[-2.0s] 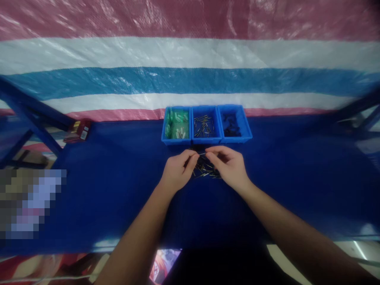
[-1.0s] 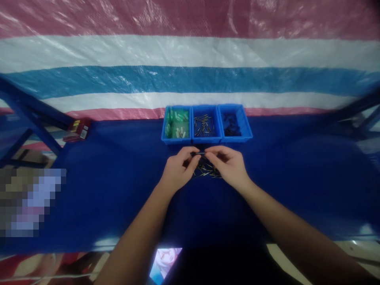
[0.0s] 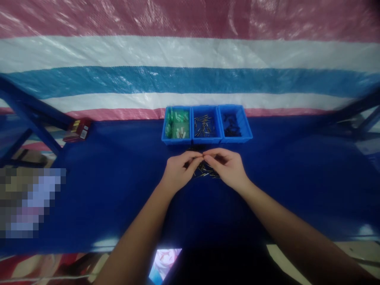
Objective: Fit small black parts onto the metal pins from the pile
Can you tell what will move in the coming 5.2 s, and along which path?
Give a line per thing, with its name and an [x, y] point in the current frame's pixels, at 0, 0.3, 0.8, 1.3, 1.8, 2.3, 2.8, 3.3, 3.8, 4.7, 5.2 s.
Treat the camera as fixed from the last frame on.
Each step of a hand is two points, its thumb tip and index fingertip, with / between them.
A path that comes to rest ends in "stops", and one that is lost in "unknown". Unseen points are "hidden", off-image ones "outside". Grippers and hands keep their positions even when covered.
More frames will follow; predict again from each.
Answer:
left hand: [201, 159]/[202, 156] [199, 158]/[199, 163] [199, 158]/[197, 164] [200, 160]/[197, 167] [204, 162]/[203, 156] [199, 159]/[200, 159] stops
right hand: [204, 157]/[204, 155] [203, 160]/[201, 156] [204, 159]/[202, 156] [203, 161]/[200, 157] [208, 157]/[204, 153] [205, 158]/[205, 157] [206, 158]/[205, 164] [208, 156]/[212, 173] [206, 158]/[208, 167] [205, 158]/[205, 166] [207, 156]/[210, 168]

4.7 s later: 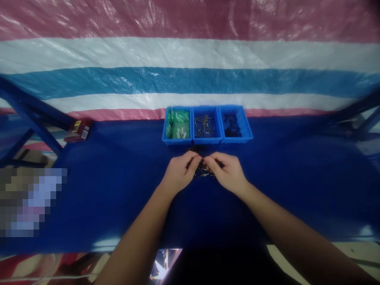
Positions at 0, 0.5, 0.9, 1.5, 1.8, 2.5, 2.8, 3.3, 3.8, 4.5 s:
right hand: [205, 159]/[205, 167] [207, 156]/[209, 169] [204, 160]/[204, 168] [207, 155]/[210, 166] [210, 151]/[211, 159] [215, 149]/[213, 143] [212, 157]/[212, 154] [210, 162]/[209, 154] [206, 162]/[209, 150] [205, 161]/[206, 154]

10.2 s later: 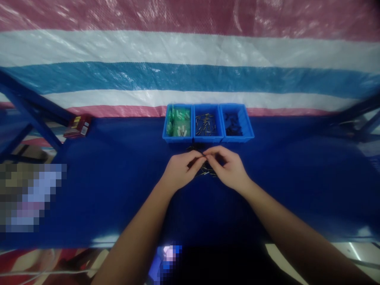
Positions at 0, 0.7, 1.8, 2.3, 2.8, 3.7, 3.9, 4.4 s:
left hand: [203, 160]/[203, 161] [203, 160]/[203, 157] [203, 160]/[203, 159] [203, 161]/[204, 155] [202, 158]/[205, 153] [201, 157]/[200, 161] [202, 159]/[201, 157] [201, 158]/[201, 157]
right hand: [208, 157]/[204, 154] [209, 156]/[205, 152] [209, 157]/[206, 152] [207, 158]/[205, 152] [206, 157]/[208, 155] [206, 157]/[204, 159] [208, 155]/[207, 161] [208, 155]/[207, 162]

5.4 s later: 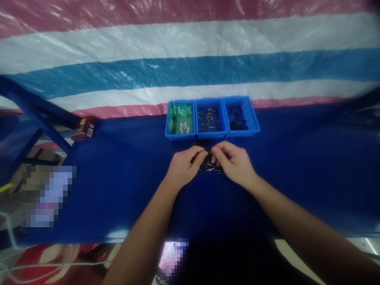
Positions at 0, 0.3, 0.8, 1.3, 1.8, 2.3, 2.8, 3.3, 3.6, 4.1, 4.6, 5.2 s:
thin metal pin: [210, 152] [210, 152] [230, 135] hidden hidden hidden hidden hidden hidden hidden hidden hidden
left hand: [205, 154]/[205, 153] [206, 155]/[206, 152] [207, 156]/[204, 159] [206, 155]/[203, 158] [206, 155]/[203, 158] [206, 155]/[207, 153] [206, 155]/[206, 154] [206, 155]/[206, 154] [213, 163]/[210, 156] [208, 156]/[208, 153] [203, 151]/[203, 147] [204, 153]/[203, 148]
right hand: [213, 150]/[212, 157] [213, 149]/[214, 158] [235, 129]/[230, 137] [213, 153]/[211, 150] [215, 161]/[209, 154] [218, 154]/[212, 147] [217, 154]/[210, 151] [217, 154]/[210, 151] [214, 149]/[213, 142] [214, 148]/[217, 142] [214, 147]/[217, 144] [212, 150]/[215, 148]

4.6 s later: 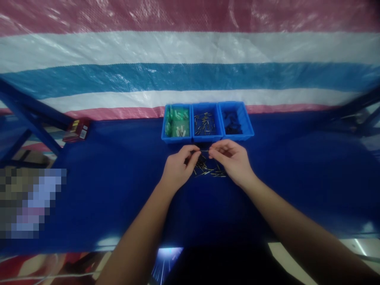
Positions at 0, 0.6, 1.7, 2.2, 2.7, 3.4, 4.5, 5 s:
left hand: [198, 154]/[199, 150] [200, 156]/[199, 151] [200, 157]/[200, 157] [199, 157]/[200, 157] [200, 157]/[201, 155] [200, 157]/[199, 160] [200, 157]/[202, 156] [200, 157]/[202, 154]
right hand: [209, 151]/[213, 147] [207, 153]/[211, 151] [206, 157]/[210, 155] stops

